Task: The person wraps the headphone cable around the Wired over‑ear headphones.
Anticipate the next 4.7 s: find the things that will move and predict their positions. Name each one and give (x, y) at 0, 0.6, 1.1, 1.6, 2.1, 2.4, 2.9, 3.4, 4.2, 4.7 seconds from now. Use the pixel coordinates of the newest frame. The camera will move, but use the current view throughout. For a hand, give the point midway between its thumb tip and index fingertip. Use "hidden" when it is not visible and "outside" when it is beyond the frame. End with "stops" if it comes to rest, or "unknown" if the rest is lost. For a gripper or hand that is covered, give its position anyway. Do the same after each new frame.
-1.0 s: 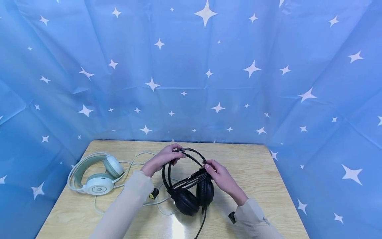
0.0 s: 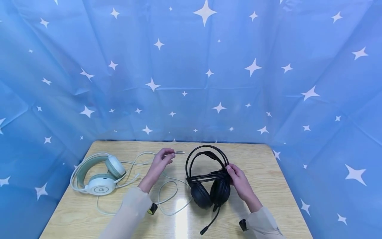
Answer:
black over-ear headphones: (208, 177) (230, 168) stops
left hand: (179, 153) (161, 162) (154, 168) (150, 173) (145, 172) (145, 171) (142, 167) (110, 156) (78, 178) (90, 181)
right hand: (231, 166) (251, 164) (250, 164) (249, 160) (249, 158) (250, 159) (256, 162) (259, 164) (260, 169) (261, 169)

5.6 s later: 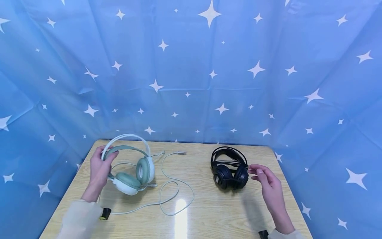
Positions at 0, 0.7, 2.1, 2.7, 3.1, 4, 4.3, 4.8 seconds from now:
mint green and white wired headphones: (129, 165) (166, 173) (175, 180) (159, 169) (154, 165) (141, 159) (134, 151) (138, 152)
left hand: (119, 149) (162, 154) (172, 166) (147, 154) (130, 149) (109, 144) (100, 143) (102, 141)
right hand: (260, 167) (202, 164) (193, 161) (200, 162) (203, 164) (194, 180) (195, 184) (203, 176)

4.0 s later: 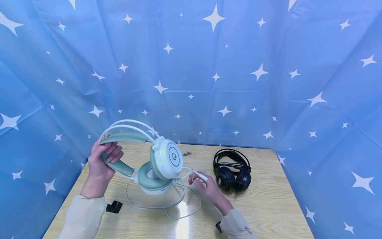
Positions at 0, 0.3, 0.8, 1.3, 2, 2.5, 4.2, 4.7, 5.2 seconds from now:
mint green and white wired headphones: (146, 157) (140, 149) (142, 151) (144, 159) (150, 159) (154, 170) (161, 182) (170, 167) (176, 154)
left hand: (114, 143) (106, 142) (108, 140) (115, 139) (135, 144) (144, 150) (136, 154) (142, 152) (149, 149)
right hand: (197, 181) (198, 185) (206, 177) (201, 171) (198, 185) (188, 184) (190, 174) unknown

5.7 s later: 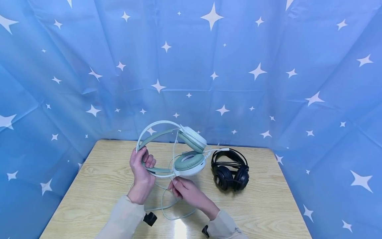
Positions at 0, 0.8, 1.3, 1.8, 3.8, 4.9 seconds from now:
mint green and white wired headphones: (173, 150) (166, 148) (167, 160) (166, 163) (177, 162) (183, 157)
left hand: (149, 149) (151, 148) (156, 152) (155, 152) (152, 154) (160, 158)
right hand: (176, 186) (187, 186) (210, 172) (214, 165) unknown

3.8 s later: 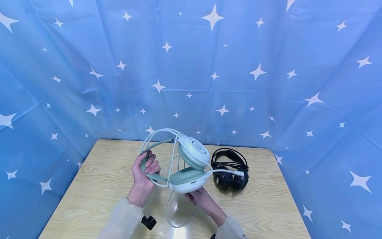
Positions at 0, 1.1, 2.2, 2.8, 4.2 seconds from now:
mint green and white wired headphones: (177, 161) (183, 157) (177, 164) (176, 177) (178, 190)
left hand: (152, 154) (160, 157) (167, 162) (165, 162) (159, 164)

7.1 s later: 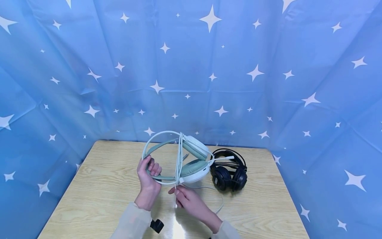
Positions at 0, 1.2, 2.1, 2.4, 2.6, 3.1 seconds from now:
mint green and white wired headphones: (177, 158) (171, 160) (168, 169) (169, 176) (170, 181) (172, 189)
left hand: (153, 159) (158, 157) (157, 160) (157, 161) (157, 163) (158, 167)
right hand: (176, 193) (210, 184) (227, 167) (225, 159) (223, 158) (217, 156)

